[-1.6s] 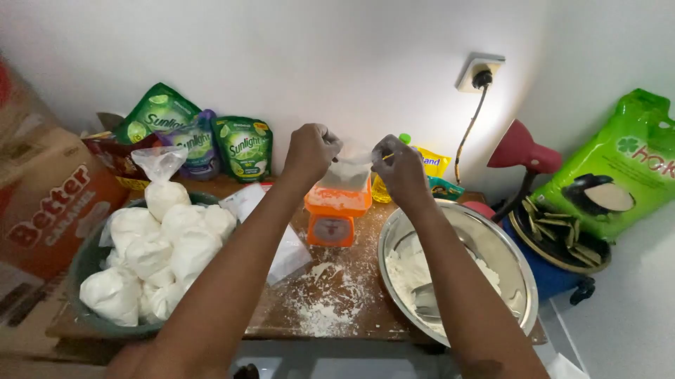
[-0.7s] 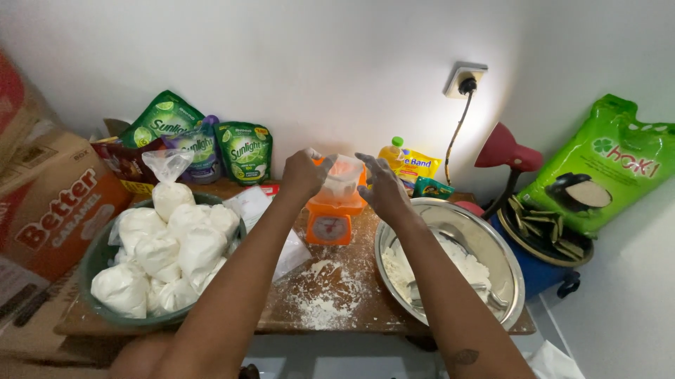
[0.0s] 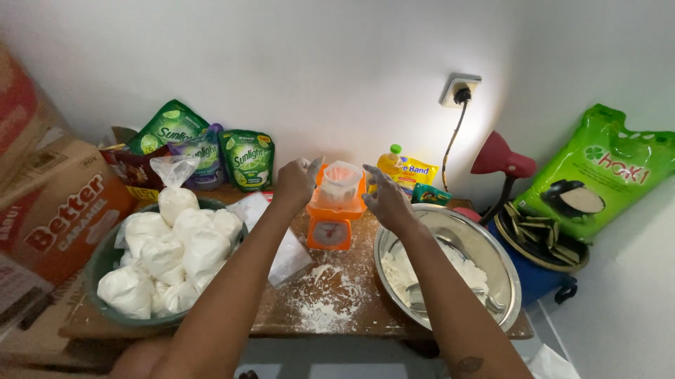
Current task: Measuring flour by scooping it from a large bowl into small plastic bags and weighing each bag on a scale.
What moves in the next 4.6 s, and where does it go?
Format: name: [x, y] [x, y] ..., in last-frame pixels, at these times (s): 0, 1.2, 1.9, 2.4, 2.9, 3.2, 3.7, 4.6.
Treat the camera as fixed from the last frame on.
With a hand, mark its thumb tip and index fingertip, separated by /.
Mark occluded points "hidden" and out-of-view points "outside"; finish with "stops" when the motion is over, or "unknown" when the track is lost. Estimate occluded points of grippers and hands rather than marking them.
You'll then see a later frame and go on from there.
small clear plastic bag of flour: [340, 184] [340, 184] [340, 184] [340, 186] [352, 175] [414, 189] [411, 257] [417, 253]
metal flour scoop: [419, 296] [419, 296] [419, 296] [419, 296] [419, 296] [419, 296] [431, 300] [439, 288]
left hand: [319, 161]/[312, 170] [318, 164]/[311, 173] [321, 160]/[313, 165] [338, 163]/[326, 181] [348, 160]/[344, 165] [414, 167]/[409, 173] [417, 238]/[411, 241] [414, 235]/[413, 235]
right hand: [365, 197]/[365, 165] [366, 201]/[366, 169] [373, 189]/[372, 162] [354, 194]/[349, 172] [367, 175]/[366, 170] [422, 212]/[425, 201] [451, 301]/[456, 293] [458, 291]/[463, 291]

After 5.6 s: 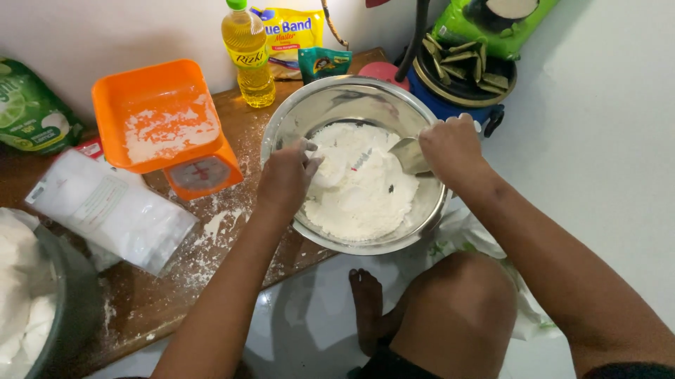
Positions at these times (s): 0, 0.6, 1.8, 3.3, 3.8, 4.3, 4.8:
small clear plastic bag of flour: [330, 168] [327, 166] [325, 159] stops
metal flour scoop: [411, 155] [344, 203] [354, 146] [355, 204] [363, 192] [353, 155] [335, 150]
left hand: [317, 162]/[313, 149] [317, 156]/[315, 142] [312, 155]/[314, 137] [305, 145]/[303, 136] [306, 149]/[303, 132] stops
right hand: [431, 142]/[432, 149] [365, 194]/[366, 197] [375, 140]/[397, 141] [379, 204]/[377, 197] [388, 185]/[380, 179] [374, 146]/[374, 138] [355, 119]/[361, 133]

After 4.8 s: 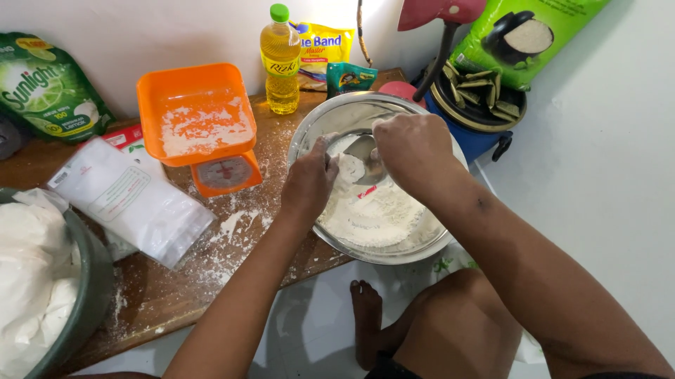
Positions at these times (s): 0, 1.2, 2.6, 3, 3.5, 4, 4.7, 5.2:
small clear plastic bag of flour: [346, 168] [347, 169] [341, 174] [357, 156] [360, 162] [367, 168] [351, 121] [190, 102]
metal flour scoop: [364, 160] [383, 205] [369, 196] stops
left hand: [334, 160]/[327, 141] [334, 159]/[326, 143] [333, 150]/[329, 153] [340, 144]/[333, 149] [339, 148]/[333, 155] [345, 154]/[342, 160] [329, 105]/[322, 110] [136, 62]/[139, 73]
right hand: [386, 132]/[390, 146] [403, 201]/[406, 199] [350, 190]/[348, 176] [379, 160]/[377, 151] [387, 163]/[385, 152] [395, 164]/[393, 156] [382, 116]/[377, 109] [223, 47]/[222, 48]

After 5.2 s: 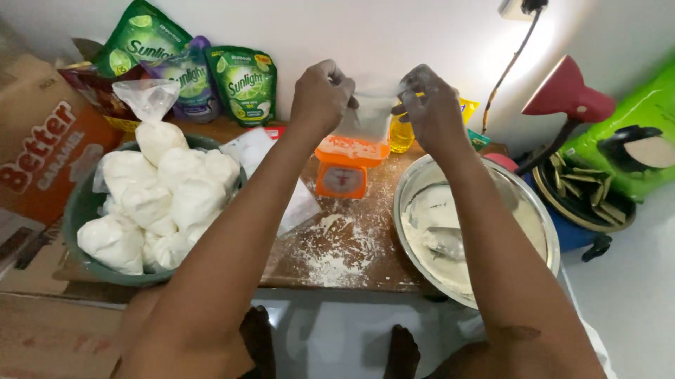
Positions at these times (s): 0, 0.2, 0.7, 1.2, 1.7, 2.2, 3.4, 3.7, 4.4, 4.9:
small clear plastic bag of flour: [366, 119] [358, 109] [358, 120] [356, 121] [356, 117] [359, 109] [352, 132] stops
left hand: [347, 86]/[347, 93] [339, 98]/[338, 102] [344, 103]/[341, 109] [346, 95]/[331, 99] [349, 94]/[333, 98] [348, 87]/[347, 91] [338, 113]/[334, 111] [335, 124]/[338, 131] [338, 131]/[337, 123] [335, 112]/[334, 111]
right hand: [404, 90]/[403, 91] [387, 99]/[382, 92] [381, 115]/[377, 106] [372, 121]/[374, 102] [372, 124]/[373, 112] [377, 100]/[380, 98] [373, 132]/[368, 134] [371, 136]/[366, 140] [370, 146]/[368, 141] [371, 143]/[374, 139]

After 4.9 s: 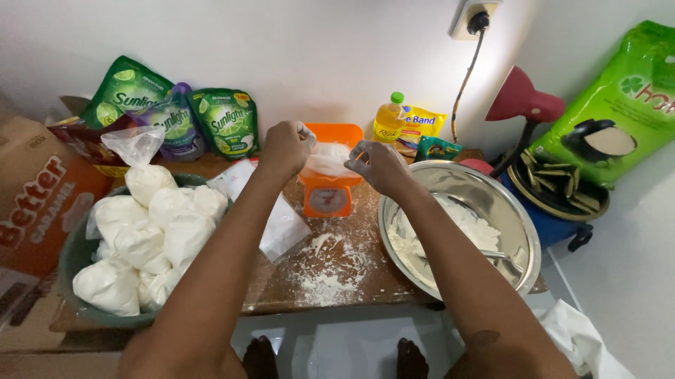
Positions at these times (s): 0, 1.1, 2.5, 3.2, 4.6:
left hand: [312, 139]/[311, 139] [307, 144]/[306, 143] [309, 154]/[305, 148] [310, 157]/[306, 151] [318, 160]/[309, 154]
right hand: [348, 164]/[351, 160] [361, 162]/[360, 159] [361, 170]/[362, 166] [362, 172]/[362, 168] [337, 167]/[335, 159]

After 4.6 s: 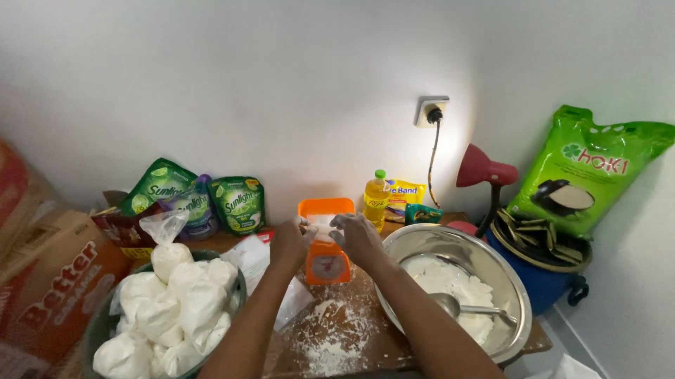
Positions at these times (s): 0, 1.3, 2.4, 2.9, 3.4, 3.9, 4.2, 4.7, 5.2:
small clear plastic bag of flour: [322, 227] [422, 263] [412, 284] [413, 279] [411, 273] [415, 275] stops
metal flour scoop: [446, 305] [446, 305] [446, 305] [462, 256] [461, 268] [475, 265] [492, 255] [451, 258] [467, 211]
left hand: [316, 229]/[309, 225] [411, 244]/[404, 252] [404, 264]/[403, 265] [404, 261]/[403, 262] [404, 257]/[401, 259] [403, 261]/[402, 261] stops
right hand: [333, 234]/[331, 228] [441, 249]/[438, 248] [463, 316]/[460, 316] [462, 310]/[472, 315] [470, 328]/[473, 334] [491, 333]/[491, 334] [519, 308]/[522, 314] [450, 314]/[453, 318] [481, 281]/[480, 279]

